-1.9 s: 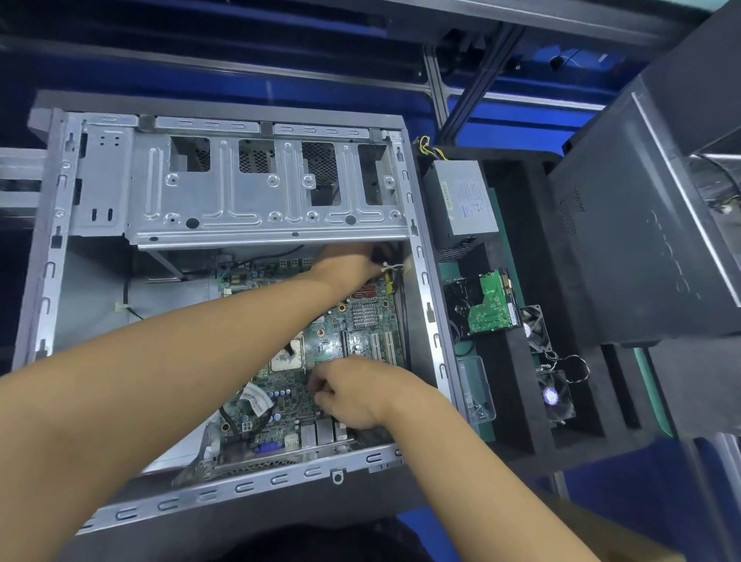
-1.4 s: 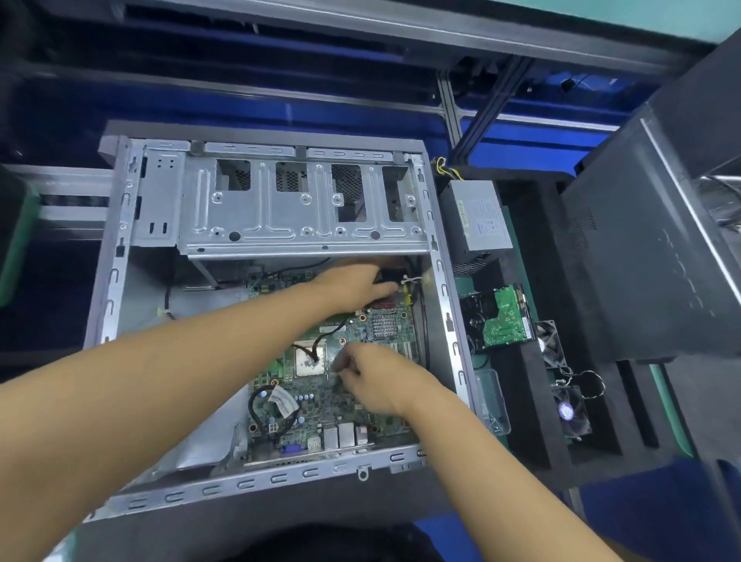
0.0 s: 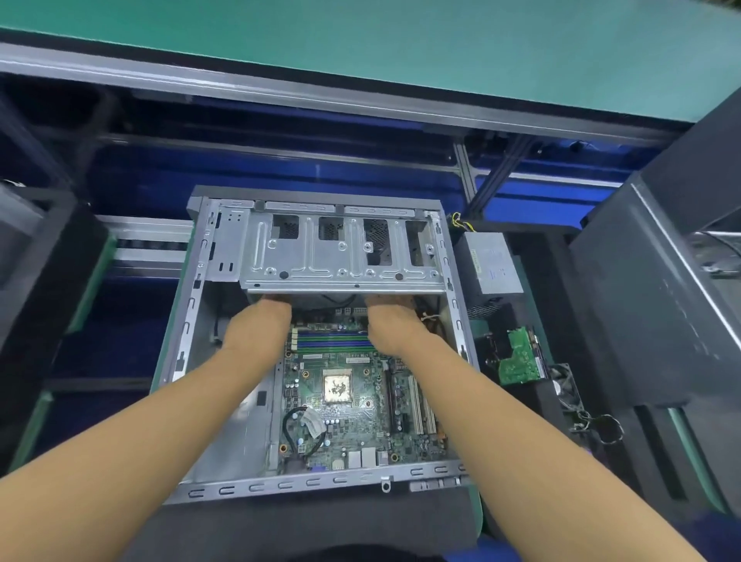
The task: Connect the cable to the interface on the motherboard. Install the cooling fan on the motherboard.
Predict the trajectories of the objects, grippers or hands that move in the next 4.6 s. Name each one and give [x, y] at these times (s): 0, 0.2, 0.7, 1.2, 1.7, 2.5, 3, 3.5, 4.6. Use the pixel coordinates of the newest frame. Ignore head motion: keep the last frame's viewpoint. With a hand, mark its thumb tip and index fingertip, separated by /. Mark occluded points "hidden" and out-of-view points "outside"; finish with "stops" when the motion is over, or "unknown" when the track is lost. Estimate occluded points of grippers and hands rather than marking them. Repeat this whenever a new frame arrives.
black CPU cooling fan with purple sticker: [587, 455] [587, 455] [587, 455] [587, 455] [587, 455] [592, 460] [608, 447] [653, 368] [343, 352]
thin black cable: [331, 300] [318, 298] [297, 296] stops
left hand: [260, 327]/[276, 321] [276, 334]/[286, 314] [338, 373]/[345, 374] [312, 427]/[308, 430] [397, 351]/[413, 350] [573, 415]/[562, 396] [587, 404]/[585, 389] [632, 408]/[616, 310] [325, 311]/[326, 317]
right hand: [382, 327]/[378, 326] [385, 338]/[374, 318] [412, 364]/[388, 345] [420, 408]/[379, 400] [474, 383]/[443, 380] [613, 475]/[592, 424] [608, 473]/[604, 416] [634, 395]/[609, 291] [355, 388]/[319, 296]

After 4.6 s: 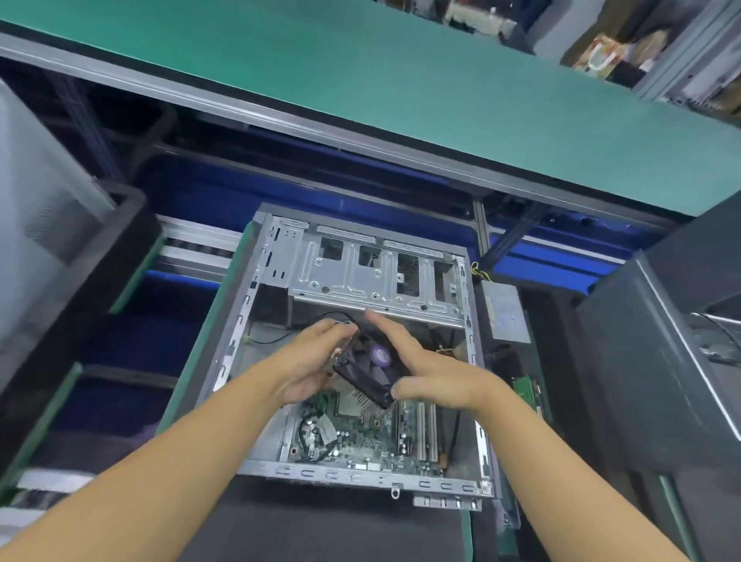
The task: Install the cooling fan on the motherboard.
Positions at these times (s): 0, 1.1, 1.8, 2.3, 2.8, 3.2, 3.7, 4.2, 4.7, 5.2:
black CPU cooling fan with purple sticker: [373, 364] [349, 396] [345, 397] stops
left hand: [359, 327]/[357, 333] [308, 381]/[306, 359] [296, 367]/[303, 362] [304, 373]/[306, 362] [291, 372]/[305, 368] [296, 376]/[309, 367] [289, 362]/[310, 367] [289, 362]/[310, 363] [292, 369]/[311, 361] [298, 373]/[308, 364]
right hand: [380, 396]/[360, 311] [333, 425]/[337, 355] stops

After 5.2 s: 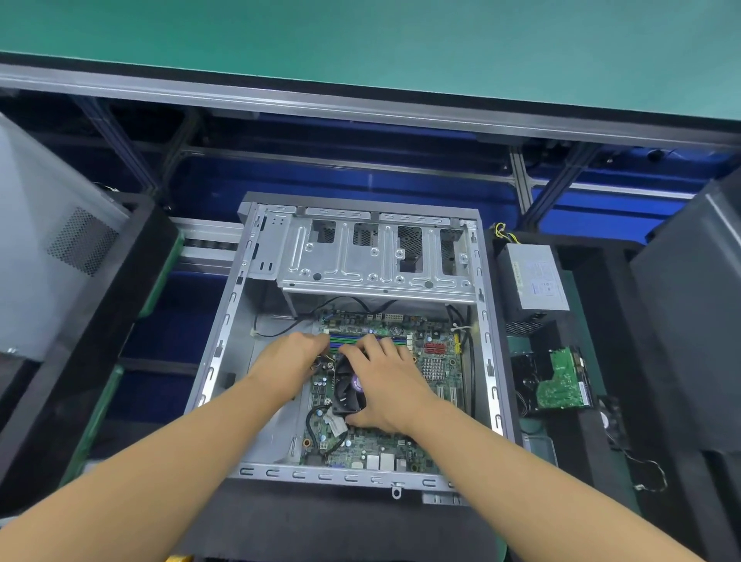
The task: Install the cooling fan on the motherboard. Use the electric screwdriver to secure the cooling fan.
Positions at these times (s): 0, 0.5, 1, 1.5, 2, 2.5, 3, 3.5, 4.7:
looped black cable with white label: [332, 424] [332, 424] [332, 424] [327, 422] [310, 441] [324, 438] [327, 432] stops
left hand: [307, 363]/[315, 353] [301, 367]/[315, 356] [310, 366]/[330, 347] [313, 416]/[322, 404] [322, 416]/[281, 422] [338, 423]/[318, 390] [342, 408]/[363, 348] [342, 424]/[361, 340] outside
right hand: [343, 415]/[342, 340] [354, 418]/[348, 339] [353, 419]/[352, 340] [351, 417]/[356, 339] [352, 422]/[355, 346] [356, 426]/[364, 337] [362, 418]/[362, 351] [359, 421]/[361, 350] outside

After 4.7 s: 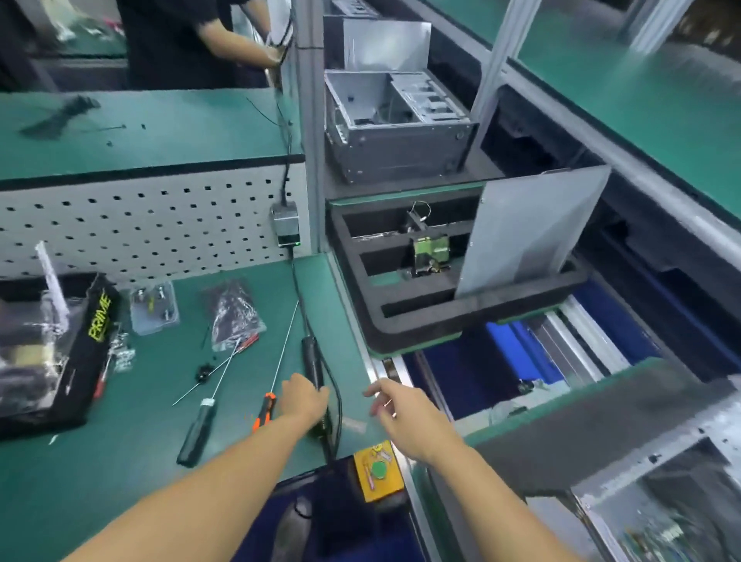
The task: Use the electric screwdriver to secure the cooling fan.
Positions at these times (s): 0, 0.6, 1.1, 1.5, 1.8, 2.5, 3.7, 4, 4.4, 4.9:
black corded electric screwdriver: [315, 380] [310, 382] [329, 355] [343, 374] [461, 368] outside outside outside outside outside
left hand: [323, 386]/[300, 388] [320, 400]/[312, 394] [341, 363]/[330, 362] [364, 386]/[366, 360] [423, 386]/[442, 348] outside outside outside outside outside
right hand: [385, 404]/[366, 395] [361, 385]/[342, 372] [364, 388]/[354, 327] [365, 395]/[364, 340] [414, 366]/[438, 327] outside outside outside outside outside

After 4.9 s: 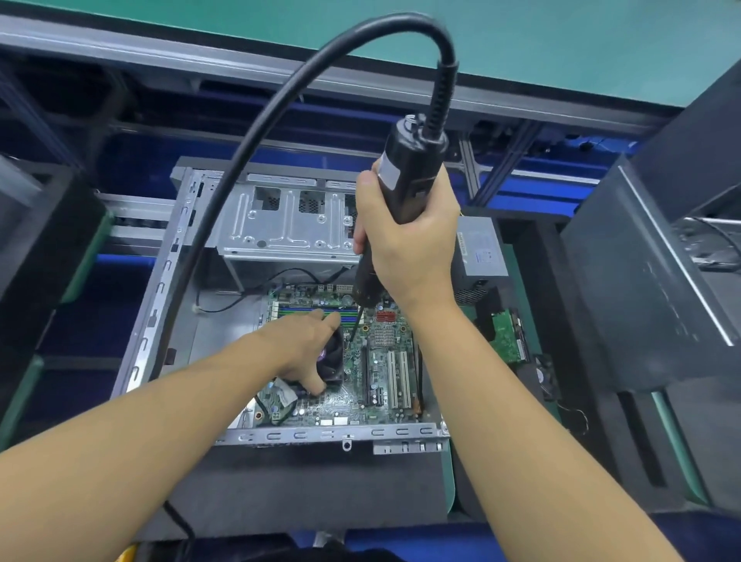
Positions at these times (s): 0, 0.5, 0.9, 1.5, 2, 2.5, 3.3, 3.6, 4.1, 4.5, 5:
black corded electric screwdriver: [397, 206] [392, 201] [367, 203] [357, 196] [372, 207] [369, 218] [359, 213] [354, 208] [388, 200] [372, 200] [380, 198]
left hand: [316, 388]/[327, 333] [316, 389]/[327, 335] [319, 386]/[327, 339] [323, 382]/[328, 337] [334, 386]/[336, 325] stops
right hand: [364, 170]/[379, 174] [354, 164]/[372, 166] [324, 184]/[351, 190] [315, 181]/[346, 188] [331, 189]/[351, 180] [324, 210]/[339, 208] [313, 202]/[331, 193] [307, 200]/[326, 196] [347, 189]/[361, 189] [329, 194]/[342, 180] [338, 190]/[350, 182]

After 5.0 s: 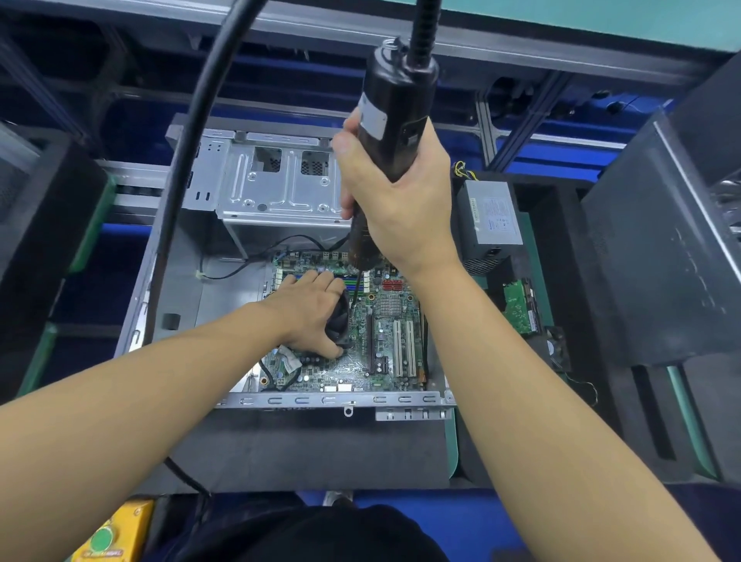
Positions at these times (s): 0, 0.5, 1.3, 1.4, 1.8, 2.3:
black corded electric screwdriver: [383, 151] [378, 155] [396, 117] [382, 132] [300, 171] [280, 182]
left hand: [342, 355]/[336, 297] [340, 355]/[337, 298] [339, 349]/[339, 296] [325, 326]/[332, 284] [299, 313]/[308, 298] [303, 313]/[305, 293]
right hand: [337, 142]/[350, 132] [331, 147]/[341, 139] [336, 95]/[356, 107] [321, 105]/[340, 117] [239, 140]/[256, 142] [215, 155]/[238, 166]

